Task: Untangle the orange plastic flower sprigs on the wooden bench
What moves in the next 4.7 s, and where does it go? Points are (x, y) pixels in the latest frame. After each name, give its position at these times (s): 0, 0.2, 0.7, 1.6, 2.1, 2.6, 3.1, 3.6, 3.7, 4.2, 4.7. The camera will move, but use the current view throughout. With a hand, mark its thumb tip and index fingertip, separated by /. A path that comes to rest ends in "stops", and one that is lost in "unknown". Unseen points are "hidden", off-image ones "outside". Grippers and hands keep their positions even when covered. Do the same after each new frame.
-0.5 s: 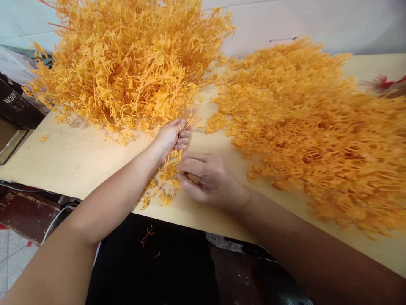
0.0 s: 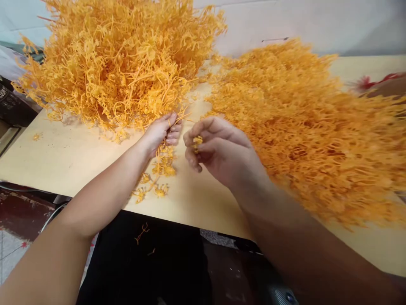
small bunch of orange flower sprigs: (197, 142) (192, 140) (188, 152) (178, 177) (273, 123) (220, 148) (181, 167) (178, 178) (214, 151) hidden hidden
right hand: (199, 149)/(196, 138) (184, 147)/(184, 140) (169, 155)/(174, 159) (169, 186)/(186, 188) (237, 131)/(242, 137) (164, 151)/(169, 147) (173, 158)/(176, 166) (164, 179)/(178, 195) (190, 146)/(204, 162) (230, 132)/(239, 138) (177, 164)/(185, 163)

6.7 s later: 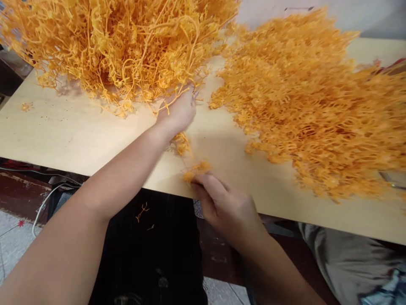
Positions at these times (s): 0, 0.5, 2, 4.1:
small tangled cluster of orange sprigs: (183, 144) (188, 138) (194, 130) hidden
left hand: (196, 95)/(197, 100) (188, 97)/(192, 93) (189, 87)/(194, 88) unknown
right hand: (199, 183)/(191, 186) (219, 223)/(213, 231) (215, 214)/(202, 216) (222, 81)/(225, 90)

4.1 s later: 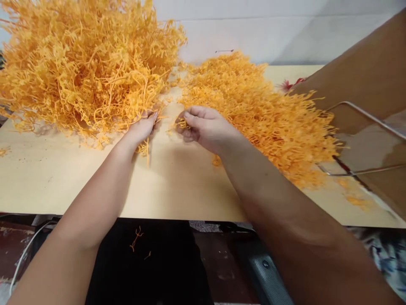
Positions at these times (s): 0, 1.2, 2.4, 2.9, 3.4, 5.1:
small tangled cluster of orange sprigs: hidden (154, 140) (156, 135) (160, 144) (168, 153) (153, 139)
right hand: (179, 116)/(183, 122) (177, 121)/(180, 127) (182, 114)/(188, 120) (185, 115)/(191, 121) unknown

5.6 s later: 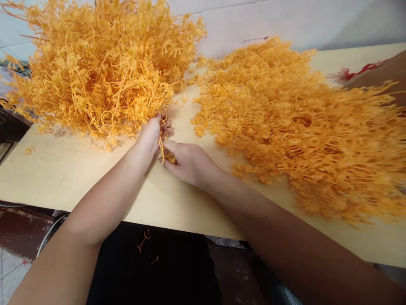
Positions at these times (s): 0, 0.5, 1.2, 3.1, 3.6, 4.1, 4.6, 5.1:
small tangled cluster of orange sprigs: (163, 140) (156, 135) (166, 153) hidden (69, 207) (62, 211) hidden hidden
short orange flower sprig: (170, 158) (161, 200) hidden hidden hidden hidden hidden hidden
left hand: (161, 115)/(162, 116) (156, 111)/(157, 115) (197, 135)/(193, 142) unknown
right hand: (164, 160)/(164, 157) (165, 208)/(169, 209) (243, 111)/(249, 114) (166, 157)/(167, 161) (167, 159)/(168, 162) (167, 161)/(169, 164) stops

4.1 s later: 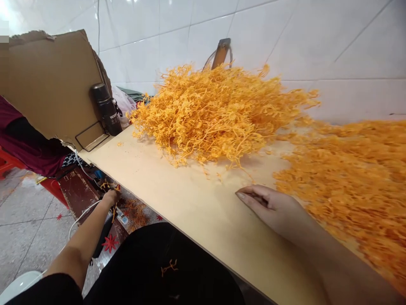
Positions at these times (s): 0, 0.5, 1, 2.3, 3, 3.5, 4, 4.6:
large tangled heap of orange plastic sprigs: (216, 114) (216, 114) (216, 114) (216, 114) (216, 114) (216, 114) (209, 108) (188, 120)
right hand: (238, 194)/(237, 199) (239, 197)/(240, 201) (239, 197)/(240, 200) (244, 187)/(240, 194) (321, 175)/(309, 177) (298, 173)/(288, 175) (239, 189)/(238, 182) (253, 183)/(246, 184)

